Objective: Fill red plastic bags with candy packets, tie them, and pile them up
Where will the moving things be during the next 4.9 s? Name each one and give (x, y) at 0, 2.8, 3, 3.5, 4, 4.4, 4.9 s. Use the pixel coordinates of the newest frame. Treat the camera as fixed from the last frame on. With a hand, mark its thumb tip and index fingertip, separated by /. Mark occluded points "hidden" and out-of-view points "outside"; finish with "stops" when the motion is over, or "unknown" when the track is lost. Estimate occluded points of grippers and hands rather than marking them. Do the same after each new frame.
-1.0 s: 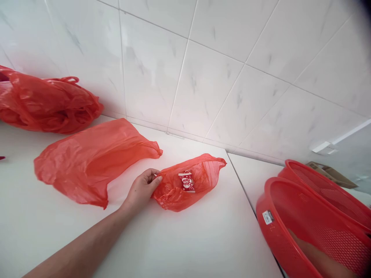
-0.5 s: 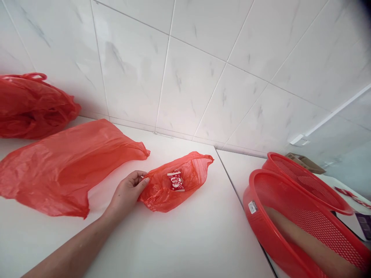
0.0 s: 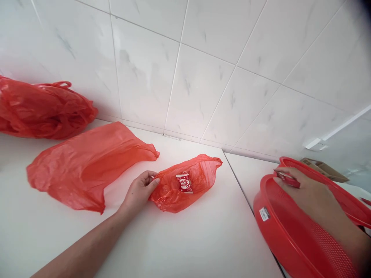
red plastic bag: (185, 184) (188, 187) (188, 186) (187, 184) (190, 156) (192, 162) (201, 199)
left hand: (161, 178)/(160, 179) (178, 233)/(180, 194) (180, 239)/(182, 202) (166, 211)/(179, 201) (151, 104)/(158, 111) (161, 119)/(165, 116) (196, 136)/(194, 135)

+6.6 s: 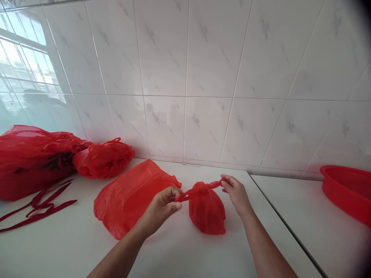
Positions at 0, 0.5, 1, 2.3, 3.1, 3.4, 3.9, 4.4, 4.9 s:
red plastic bag: (206, 208) (203, 202) (201, 204) (205, 214) (205, 220) (206, 221) (208, 216) (209, 210) (217, 218)
right hand: (224, 181)/(222, 175) (197, 205)/(197, 197) (202, 202)/(203, 196) (205, 200)/(201, 202) (205, 201)/(206, 201) (207, 207)/(205, 202) (209, 198)/(205, 198) (215, 197)/(217, 195) (219, 197)/(220, 196)

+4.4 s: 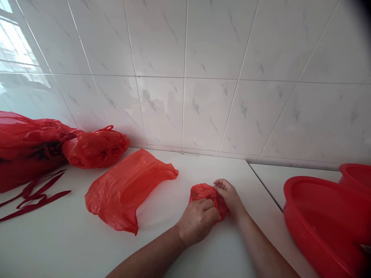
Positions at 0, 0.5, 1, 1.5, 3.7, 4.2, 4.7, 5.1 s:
red plastic bag: (208, 199) (215, 207) (164, 221) hidden hidden hidden hidden hidden
red plastic bag: (126, 188) (126, 188) (126, 188) (126, 188) (206, 210) (201, 205) (206, 213) (216, 217)
left hand: (212, 213)/(218, 219) (207, 208)/(208, 201) (159, 209)/(158, 203) outside (169, 211)/(178, 202) (172, 239)/(191, 207) (178, 237)/(195, 201) (185, 219)/(190, 198)

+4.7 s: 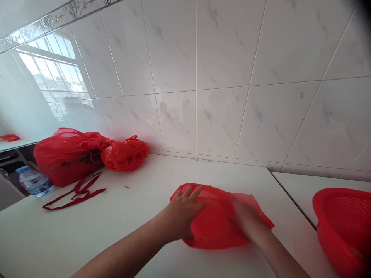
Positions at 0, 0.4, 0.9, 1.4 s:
red plastic bag: (217, 216) (227, 221) (224, 224) (224, 219)
left hand: (192, 238)/(208, 205) (198, 223)/(203, 203) (196, 241)/(213, 212) (202, 219)/(206, 216)
right hand: (229, 207)/(228, 212) (237, 222)/(237, 227) (242, 196)/(238, 193) (230, 224)/(226, 221)

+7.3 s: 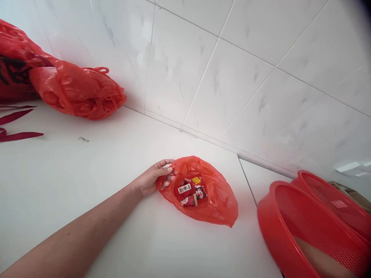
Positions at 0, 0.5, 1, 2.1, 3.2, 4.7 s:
red plastic bag: (200, 192) (199, 189) (200, 191) (227, 169) (214, 194) (198, 172)
left hand: (173, 169)/(175, 163) (174, 169)/(177, 164) (175, 171)/(177, 164) (219, 119)/(224, 95) (213, 167)/(220, 163) (178, 157)/(177, 164)

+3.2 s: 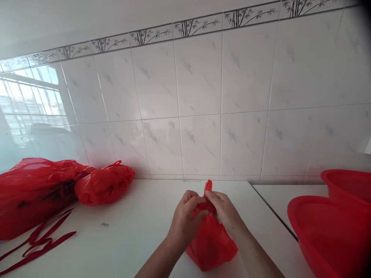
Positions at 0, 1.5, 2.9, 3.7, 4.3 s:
red plastic bag: (210, 239) (205, 220) (207, 238) (206, 242) (208, 238)
left hand: (203, 211)/(206, 205) (179, 211)/(181, 220) (193, 212)/(196, 215) (188, 210)/(193, 214) (194, 218)/(201, 220)
right hand: (206, 191)/(205, 206) (231, 202)/(226, 200) (200, 219)/(196, 215) (198, 222)/(192, 217) (200, 211)/(201, 221)

